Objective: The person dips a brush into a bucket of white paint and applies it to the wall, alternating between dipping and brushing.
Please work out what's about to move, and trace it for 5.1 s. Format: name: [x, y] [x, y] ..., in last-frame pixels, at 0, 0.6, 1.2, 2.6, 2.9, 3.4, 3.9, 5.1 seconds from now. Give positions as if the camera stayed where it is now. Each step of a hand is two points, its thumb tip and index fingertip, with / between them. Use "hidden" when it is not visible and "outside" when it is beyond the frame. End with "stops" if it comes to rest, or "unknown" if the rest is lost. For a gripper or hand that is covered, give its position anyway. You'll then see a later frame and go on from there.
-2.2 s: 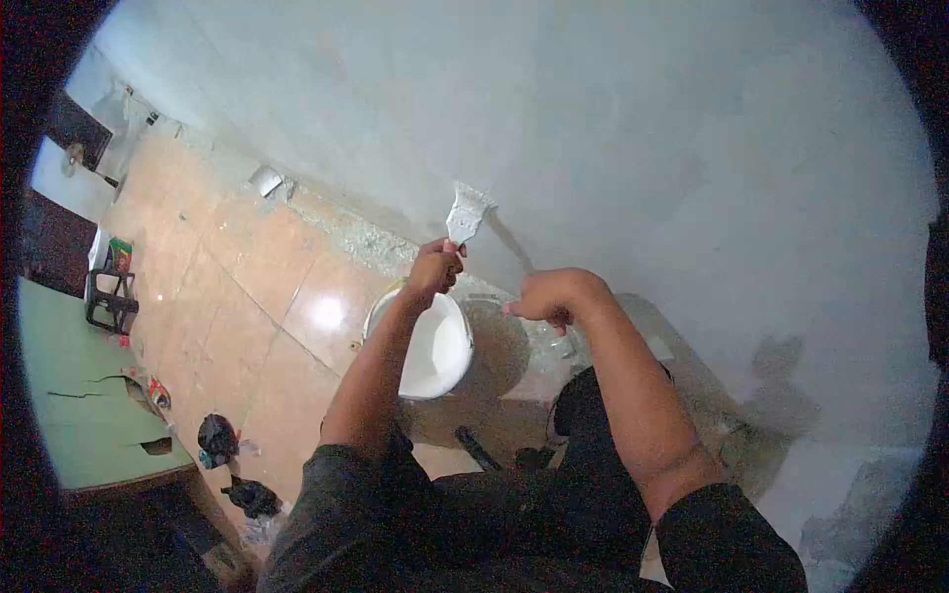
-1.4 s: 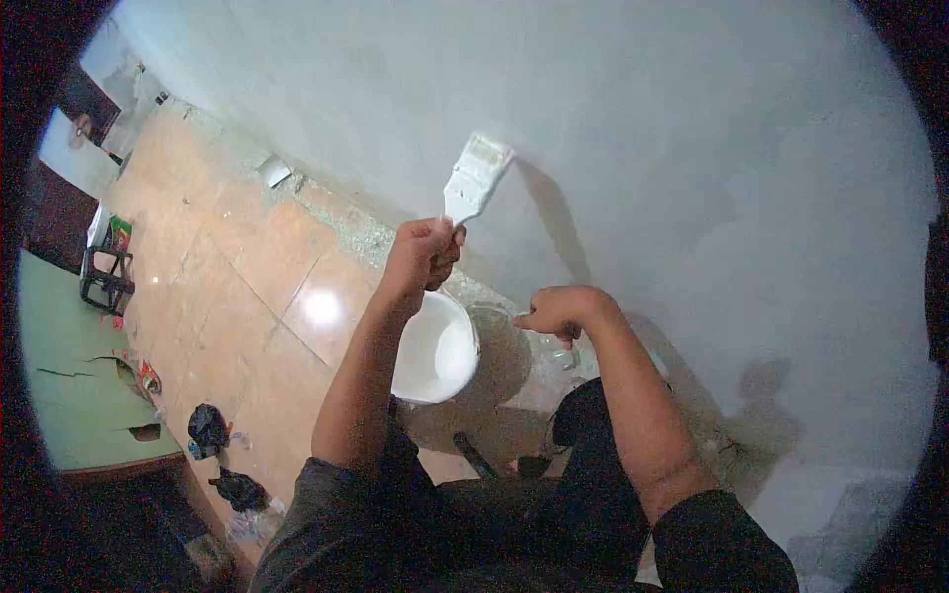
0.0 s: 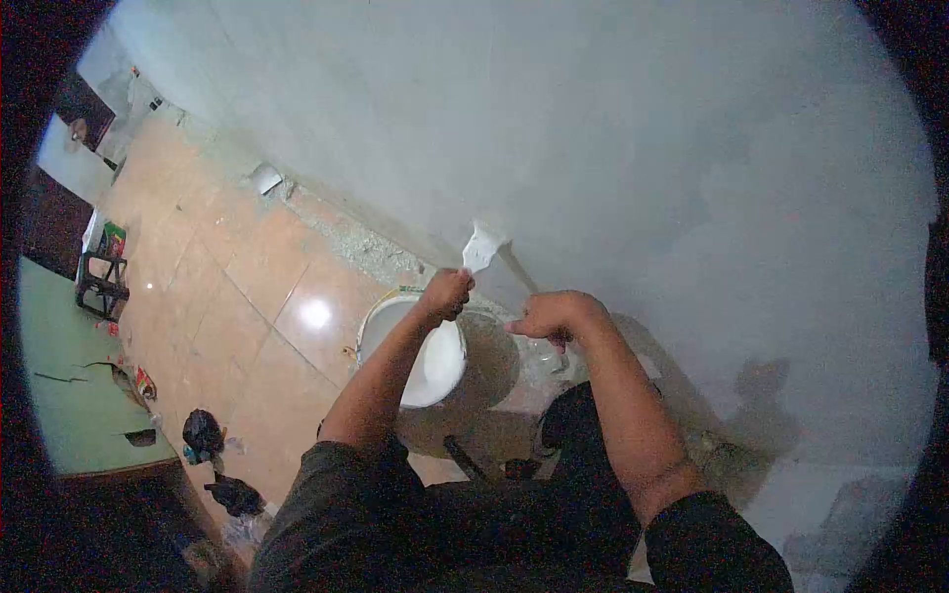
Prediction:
paintbrush with yellow handle: [477, 254] [486, 223] [481, 272] [460, 250] [454, 221] [426, 242] [477, 215] [564, 134]
left hand: [472, 273]/[468, 290] [464, 244]/[463, 276] [478, 293]/[472, 307] [451, 267]/[449, 279] [438, 236]/[441, 267] [425, 275]/[450, 294] [404, 297]/[427, 290] [415, 350]/[450, 322]
right hand: [508, 328]/[548, 343] [503, 340]/[542, 349] [503, 337]/[543, 346] [489, 336]/[526, 344] [490, 340]/[531, 347] [429, 314]/[433, 319] [466, 271]/[470, 272] [527, 182]/[516, 213]

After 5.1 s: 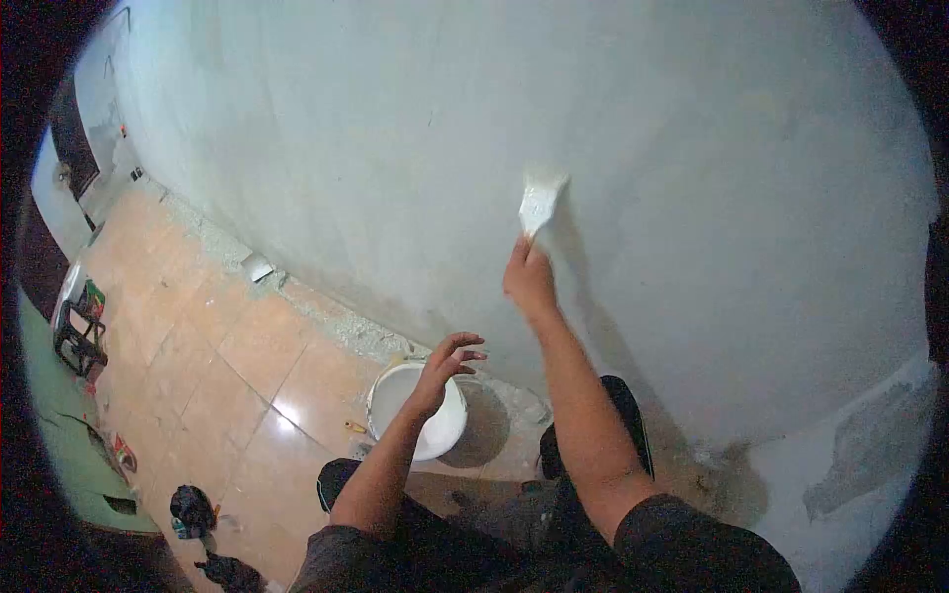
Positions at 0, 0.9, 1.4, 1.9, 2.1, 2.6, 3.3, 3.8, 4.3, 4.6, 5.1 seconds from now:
paintbrush with yellow handle: [537, 211] [566, 208] [517, 282] [510, 272] [494, 320] [484, 264] [452, 327] [444, 283] [430, 336] [441, 280] [460, 292]
left hand: [461, 350]/[475, 339] [472, 351]/[483, 340] [466, 349]/[477, 335] [447, 335]/[454, 326] [430, 331]/[436, 326] [395, 326]/[405, 324] [380, 325]/[389, 327] [370, 326]/[380, 322] [374, 327]/[383, 325] [380, 327]/[388, 324] [382, 324]/[391, 322]
right hand: [520, 239]/[512, 262] [555, 240]/[546, 260] [513, 293]/[504, 307] [500, 296]/[500, 305] [476, 348]/[483, 350] [467, 292]/[459, 304] [437, 343]/[435, 348] [431, 304]/[431, 311] [428, 338]/[431, 339] [430, 289]/[430, 295] [447, 310]/[447, 316]

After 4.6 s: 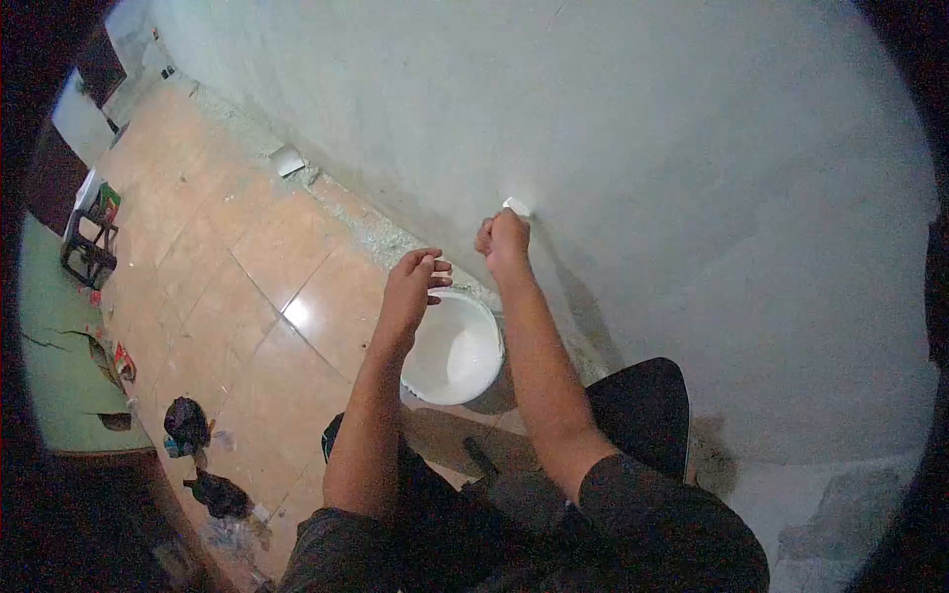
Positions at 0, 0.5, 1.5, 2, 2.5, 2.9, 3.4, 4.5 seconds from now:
paintbrush with yellow handle: [513, 208] [528, 224] [547, 222] [516, 272] [473, 363] [458, 355] [459, 343] [453, 385]
left hand: [430, 257]/[441, 253] [434, 254]/[445, 250] [443, 256]/[450, 255] [434, 267]/[440, 264] [411, 306]/[409, 293] [416, 341]/[409, 325] [419, 342]/[409, 326] [431, 341]/[420, 324]
right hand: [498, 215]/[497, 223] [509, 243]/[506, 248] [531, 245]/[524, 255] [512, 287]/[503, 302] [485, 365]/[497, 373] [464, 353]/[472, 353] [457, 362]/[462, 363] [469, 390]/[473, 396]

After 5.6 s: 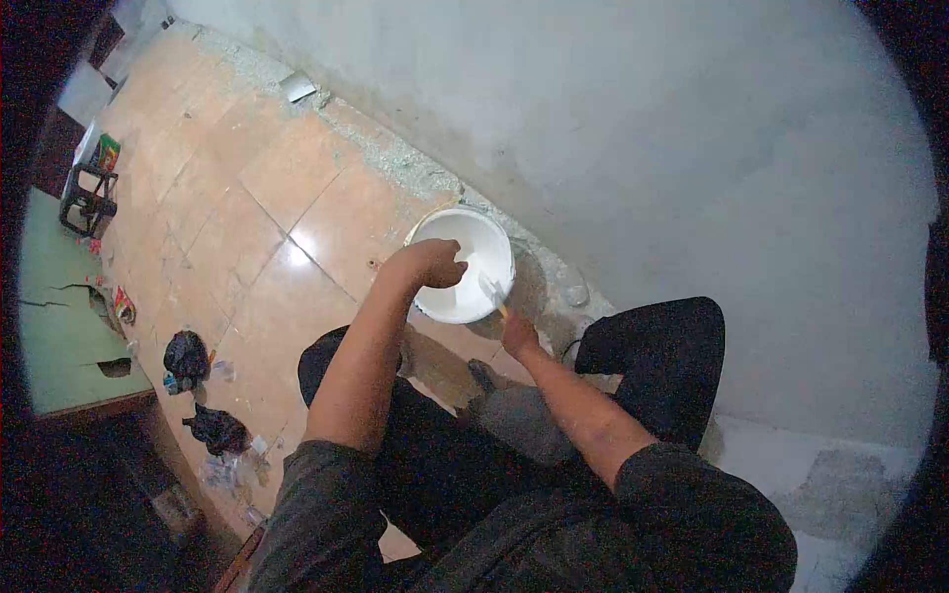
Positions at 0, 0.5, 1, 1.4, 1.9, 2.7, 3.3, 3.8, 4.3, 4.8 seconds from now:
paintbrush with yellow handle: [495, 295] [512, 262] [496, 258] [443, 237] [455, 168] [486, 175] [495, 169] [476, 160] [502, 183] [494, 167]
white paint bucket: [460, 265] [460, 265] [446, 262] [404, 244] stops
left hand: [462, 267]/[449, 254] [456, 262]/[446, 245] [455, 259]/[444, 242] [440, 262]/[422, 265] [472, 208]/[451, 231] [509, 208]/[503, 227] [513, 193]/[516, 207] [482, 193]/[485, 191] [486, 202]/[495, 212] [479, 179]/[477, 193]
right hand: [501, 321]/[506, 312] [510, 287]/[506, 288] [496, 285]/[494, 282] [448, 264]/[445, 260] [458, 242]/[463, 209] [491, 248]/[507, 214] [568, 219]/[568, 198] [583, 215]/[573, 208] [577, 215]/[563, 203] [581, 212]/[564, 200]

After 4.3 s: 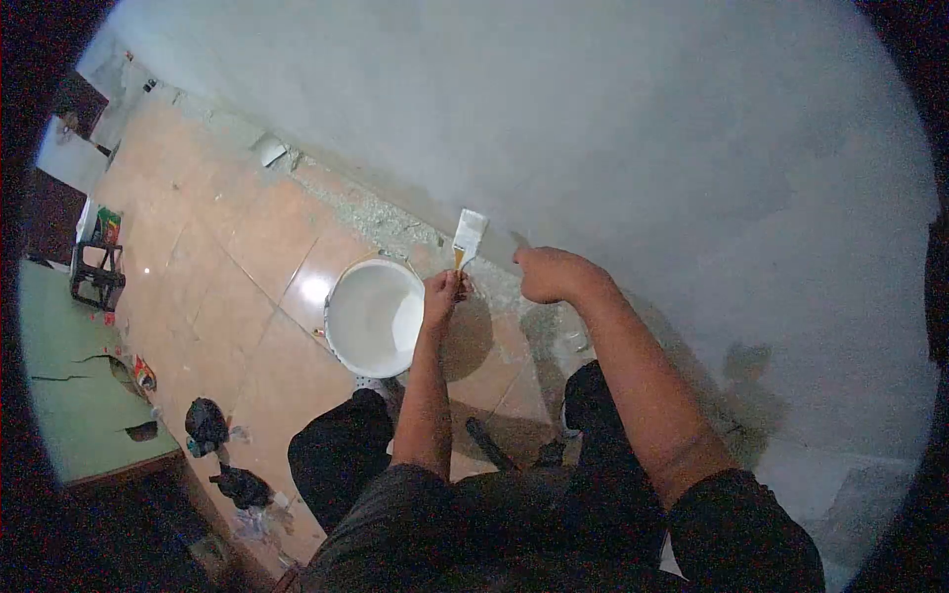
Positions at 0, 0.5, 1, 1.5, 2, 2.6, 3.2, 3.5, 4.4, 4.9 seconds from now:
paintbrush with yellow handle: [466, 242] [457, 223] [462, 226] [455, 234] [446, 211] [468, 236] [465, 227] [439, 204] [432, 196] [451, 226]
left hand: [450, 268]/[463, 275] [441, 240]/[443, 255] [448, 236]/[437, 249] [451, 240]/[439, 250] [437, 231]/[443, 249] [456, 250]/[444, 254] [453, 242]/[445, 249] [427, 224]/[430, 238] [418, 213]/[419, 225] [445, 235]/[436, 244]
right hand: [538, 285]/[524, 267] [540, 284]/[523, 266] [537, 279]/[521, 266] [529, 285]/[517, 274] [530, 287]/[519, 275] [517, 286]/[513, 281] [513, 287]/[511, 281] [519, 290]/[515, 283] stops

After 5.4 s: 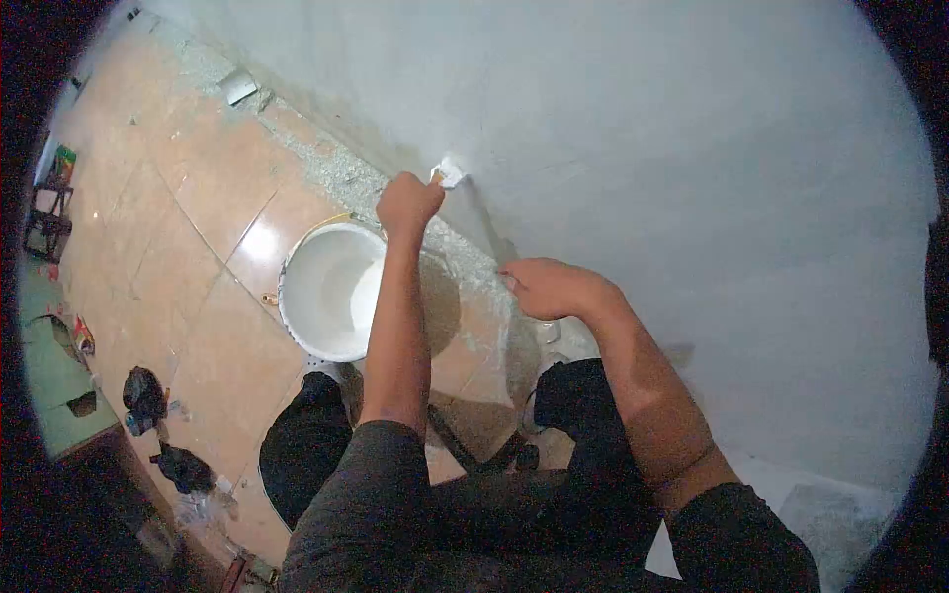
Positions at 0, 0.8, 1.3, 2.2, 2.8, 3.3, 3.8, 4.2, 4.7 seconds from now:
paintbrush with yellow handle: [445, 173] [442, 208] [478, 154] [502, 182] [504, 195] [524, 170] [507, 197] [491, 218] [489, 234]
left hand: [431, 187]/[414, 193] [440, 215]/[424, 220] [460, 182]/[462, 190] [480, 200]/[469, 209] [489, 215]/[481, 222] [500, 192]/[481, 202] [494, 217]/[488, 228] [478, 231]/[471, 234] [483, 241]/[466, 244]
right hand: [517, 289]/[507, 279] [510, 292]/[502, 282] [517, 295]/[509, 283] [513, 294]/[508, 281] [510, 294]/[506, 282] [528, 315]/[541, 315] [523, 311]/[531, 308] [513, 308]/[522, 304] [505, 307]/[516, 304]

